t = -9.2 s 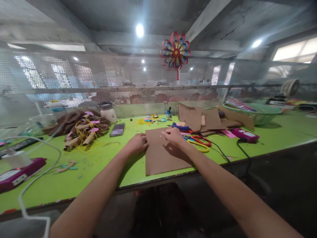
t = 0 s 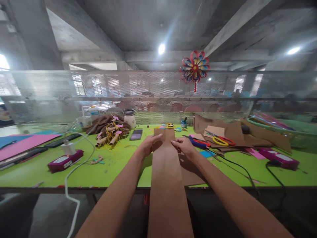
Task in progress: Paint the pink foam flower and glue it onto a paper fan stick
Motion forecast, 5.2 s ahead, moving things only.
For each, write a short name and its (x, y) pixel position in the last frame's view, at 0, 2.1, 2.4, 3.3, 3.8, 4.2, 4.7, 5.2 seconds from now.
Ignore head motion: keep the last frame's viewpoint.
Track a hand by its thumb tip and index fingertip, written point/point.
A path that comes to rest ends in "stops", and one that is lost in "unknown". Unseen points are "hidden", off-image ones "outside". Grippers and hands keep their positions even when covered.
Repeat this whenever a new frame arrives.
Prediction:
long brown paper strip: (167, 178) (168, 180) (158, 177) (165, 184) (166, 184) (167, 185) (174, 187) (175, 186)
left hand: (163, 137)/(166, 137) (147, 132)/(147, 131) (156, 135)/(156, 134) (165, 142)/(166, 140) (164, 143)/(167, 139) unknown
right hand: (171, 142)/(177, 148) (169, 162)/(175, 165) (175, 137)/(176, 142) (173, 142)/(172, 140) (175, 142)/(173, 140) (173, 144)/(171, 142) (173, 145)/(170, 145) (173, 147)/(171, 145)

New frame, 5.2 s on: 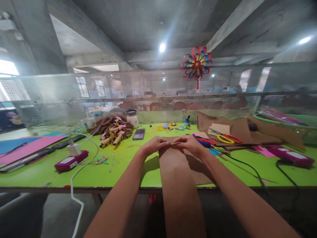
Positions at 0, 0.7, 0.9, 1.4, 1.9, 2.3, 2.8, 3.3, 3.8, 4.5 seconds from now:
long brown paper strip: (178, 185) (182, 186) (182, 186) (184, 185) (183, 185) (184, 186) (184, 184) (191, 185) stops
left hand: (172, 144)/(167, 150) (172, 145)/(172, 150) (173, 145)/(171, 150) (174, 144)/(168, 149) (174, 144)/(166, 150) (174, 146)/(169, 151) (170, 140)/(171, 147) (172, 145)/(171, 149) stops

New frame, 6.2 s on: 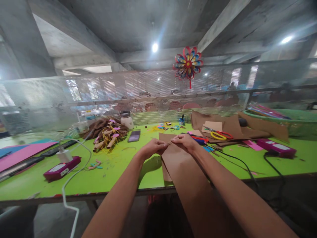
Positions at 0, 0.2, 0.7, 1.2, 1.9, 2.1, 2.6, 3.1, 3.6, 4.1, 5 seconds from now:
long brown paper strip: (193, 185) (194, 185) (192, 184) (192, 187) (188, 184) (188, 184) (184, 182) (174, 178) (153, 181) (187, 178) (185, 189)
left hand: (169, 145)/(166, 151) (167, 145)/(166, 151) (168, 144)/(164, 149) (172, 145)/(169, 150) (168, 144)/(163, 149) (168, 146)/(164, 149) (165, 142)/(160, 146) (163, 138)/(160, 140) (167, 144)/(167, 145) (165, 139)/(167, 144) (166, 145)/(164, 149)
right hand: (172, 141)/(174, 142) (172, 141)/(174, 141) (173, 140)/(174, 140) (171, 145)/(173, 146) (175, 140)/(176, 142) (175, 140)/(177, 141) (176, 137)/(180, 140) (178, 133)/(177, 136) (171, 144)/(168, 142) (170, 137)/(171, 138) (172, 143)/(172, 143)

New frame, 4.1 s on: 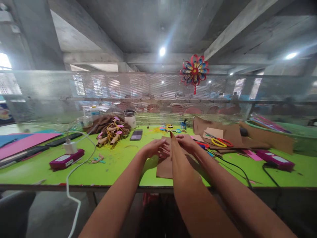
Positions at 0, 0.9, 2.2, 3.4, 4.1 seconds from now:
long brown paper strip: (187, 180) (184, 191) (181, 189) stops
left hand: (168, 140)/(169, 146) (169, 146)/(166, 150) (168, 150)/(167, 149) (171, 151)/(170, 154) (171, 150)/(169, 153)
right hand: (173, 138)/(174, 140) (174, 145)/(174, 145) (175, 150)/(174, 146) (176, 153)/(172, 149) (173, 149)/(174, 150)

